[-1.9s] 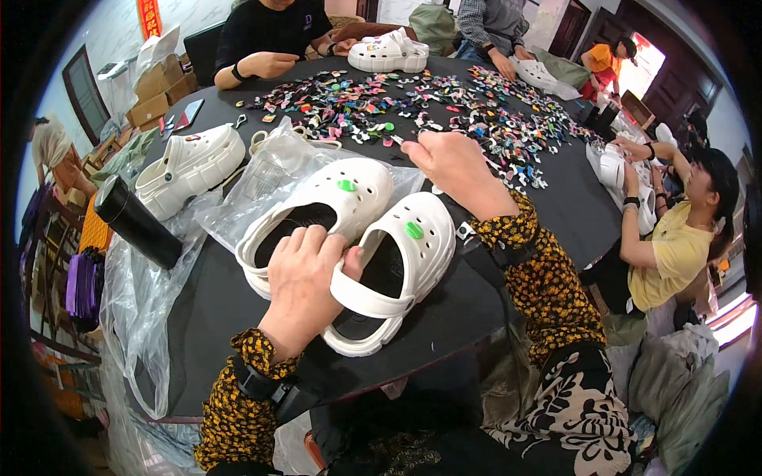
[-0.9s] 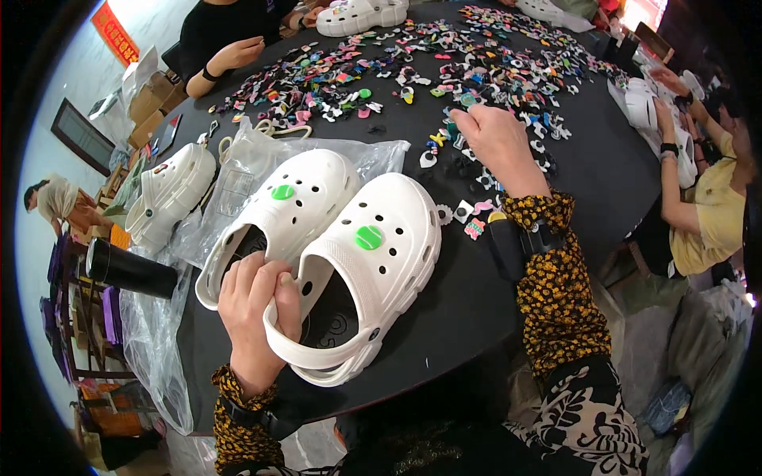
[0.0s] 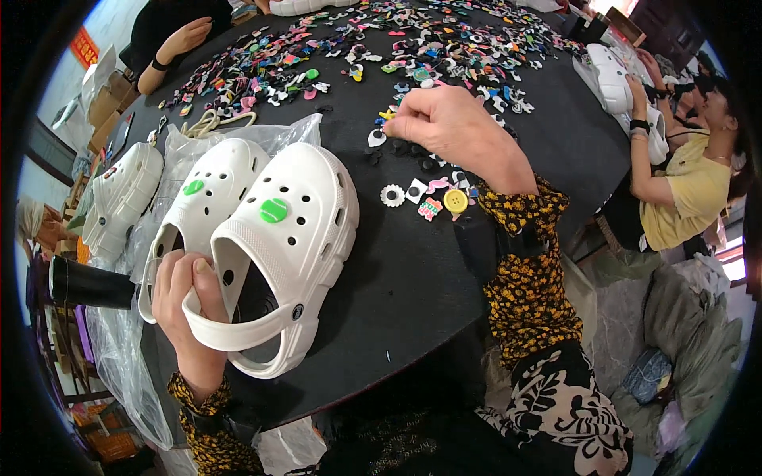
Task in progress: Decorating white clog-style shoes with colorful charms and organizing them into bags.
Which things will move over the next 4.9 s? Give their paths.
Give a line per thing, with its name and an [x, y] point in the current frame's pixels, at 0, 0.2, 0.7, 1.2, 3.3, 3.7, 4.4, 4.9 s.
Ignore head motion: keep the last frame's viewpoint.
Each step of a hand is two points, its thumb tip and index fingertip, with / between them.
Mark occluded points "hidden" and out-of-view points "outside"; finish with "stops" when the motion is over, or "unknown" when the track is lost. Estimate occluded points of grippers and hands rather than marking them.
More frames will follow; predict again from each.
round blue flower charm: [393, 195] [392, 200] [386, 166] [352, 150] [267, 187] [266, 191] [264, 180] [267, 181]
left hand: [197, 262]/[202, 264] [199, 261]/[203, 265] [204, 261]/[205, 264] [210, 265]/[207, 267] [242, 267]/[230, 243] [242, 269]/[233, 247] [233, 267]/[220, 251] [230, 262]/[218, 252]
right hand: [387, 130]/[407, 132] [387, 195]/[399, 181] [389, 155]/[385, 153] [361, 139]/[352, 133] [318, 186]/[291, 179] [313, 192]/[293, 186] [317, 187]/[285, 178] [475, 101]/[464, 90]

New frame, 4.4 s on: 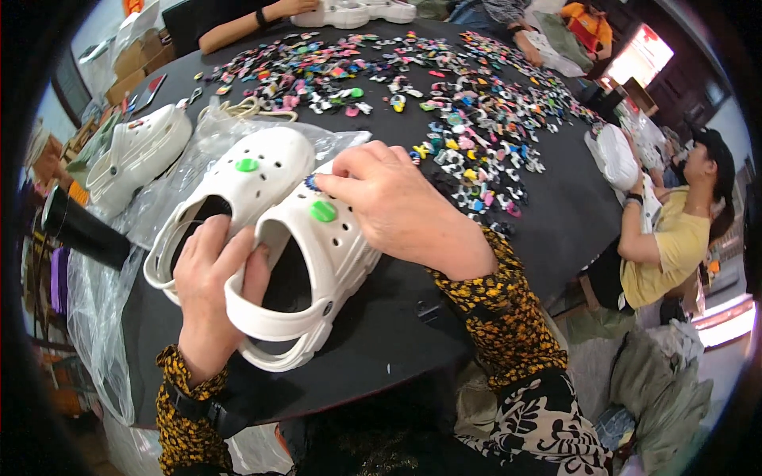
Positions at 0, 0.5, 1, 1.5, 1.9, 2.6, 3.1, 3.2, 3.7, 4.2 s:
white clog (right shoe): [312, 256] [311, 251] [312, 253] [313, 252] [317, 254] [321, 256] [311, 270] stops
white clog (left shoe): [232, 196] [232, 196] [233, 197] [233, 196] [230, 199] [223, 214] [224, 220] stops
pink and teal bear charm: [445, 243] [445, 243] [445, 243] [445, 242] [446, 236] [318, 138] hidden hidden hidden hidden
left hand: [255, 256]/[249, 237] [253, 250]/[244, 238] [253, 247]/[242, 239] [251, 248]/[242, 237] [256, 247]/[248, 239] [266, 261]/[260, 252] [277, 262]/[268, 254] stops
right hand: [355, 201]/[327, 185] [509, 159]/[501, 147] [466, 239]/[466, 228] [451, 248]/[451, 235] [453, 241]/[451, 234] [352, 129]/[352, 128] [268, 146]/[271, 140] [268, 148]/[272, 142] [270, 148]/[275, 146] [279, 150]/[277, 153]

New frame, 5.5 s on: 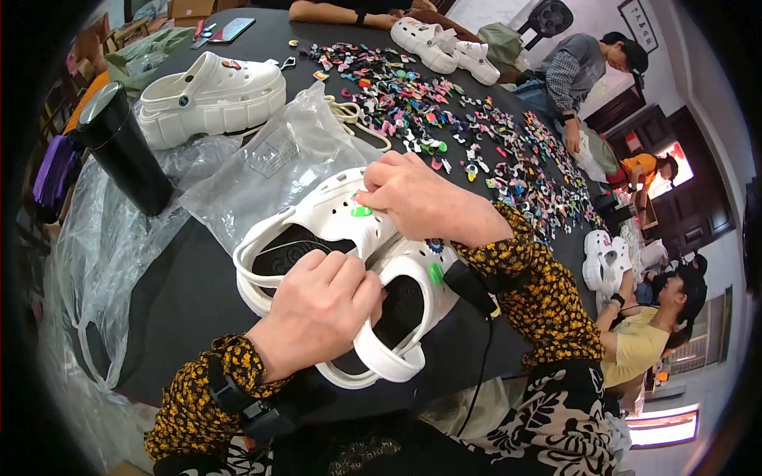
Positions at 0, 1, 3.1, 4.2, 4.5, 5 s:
white clog (left shoe): [316, 232] [357, 220] hidden [364, 221] stops
yellow button charm: [492, 303] [492, 303] [492, 303] [516, 285] [514, 274] hidden
left hand: [374, 295]/[360, 290] [362, 278]/[356, 274] unknown
right hand: [386, 209]/[364, 207] [523, 230]/[521, 227] [515, 273]/[512, 265] [509, 289]/[511, 272] [513, 282]/[511, 265] [488, 258]/[481, 240]

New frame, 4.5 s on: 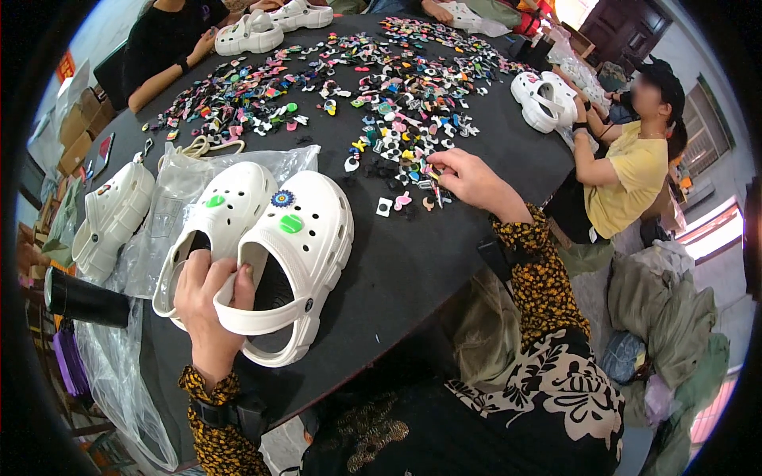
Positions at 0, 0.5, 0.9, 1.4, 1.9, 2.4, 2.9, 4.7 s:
right hand: [442, 177]/[430, 162] [406, 169]/[389, 158] [406, 168]/[388, 161] [421, 142]/[411, 134] [420, 141]/[412, 138] [413, 158]/[409, 157] [409, 163]/[403, 160] [403, 150]/[398, 151]

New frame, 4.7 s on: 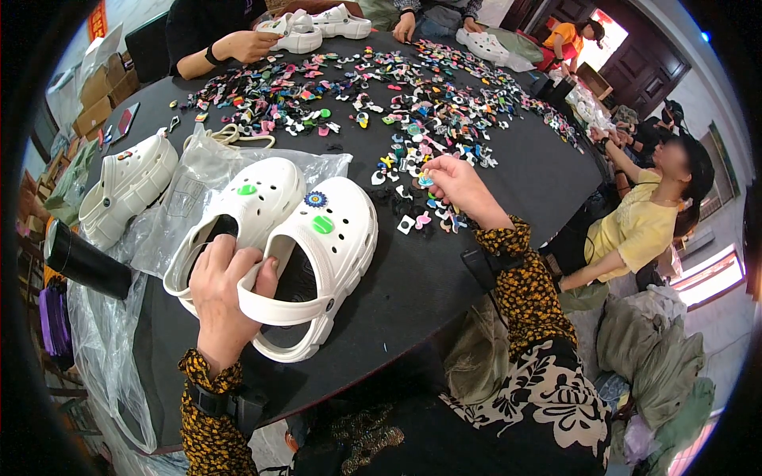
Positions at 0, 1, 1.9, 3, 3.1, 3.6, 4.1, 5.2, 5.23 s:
yellow button charm: hidden hidden hidden hidden [457, 204] [433, 210] stops
white square charm: [406, 224] [406, 224] [417, 202] hidden hidden hidden hidden hidden hidden
right hand: [428, 171]/[421, 172] [427, 188]/[427, 180] [424, 204]/[416, 196] [464, 196]/[461, 194] [460, 203]/[457, 198] [479, 160]/[466, 155] [444, 204]/[439, 196] [465, 191]/[463, 186] [465, 191]/[463, 186]

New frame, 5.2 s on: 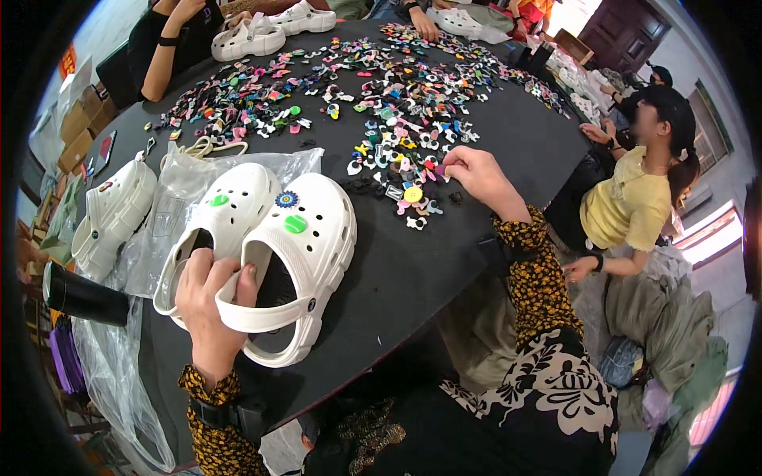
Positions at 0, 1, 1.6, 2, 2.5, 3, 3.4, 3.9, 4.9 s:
purple charm: [442, 171] [333, 259] [328, 263] [318, 249] [320, 244] [313, 249] [306, 255] [316, 244] [310, 244]
left hand: [244, 270]/[233, 270] [253, 269]/[238, 265] [252, 268]/[237, 266] [250, 269]/[236, 266] [253, 270]/[238, 269] [252, 271]/[238, 268] [252, 272]/[242, 267] [252, 272]/[238, 265] [299, 275]/[296, 253]
right hand: [447, 170]/[445, 165] [343, 255]/[334, 248] [337, 262]/[333, 253] [331, 254]/[328, 244] [335, 253]/[330, 240] [344, 261]/[321, 245] [339, 282]/[316, 253] [347, 253]/[322, 243] [334, 258]/[318, 241]

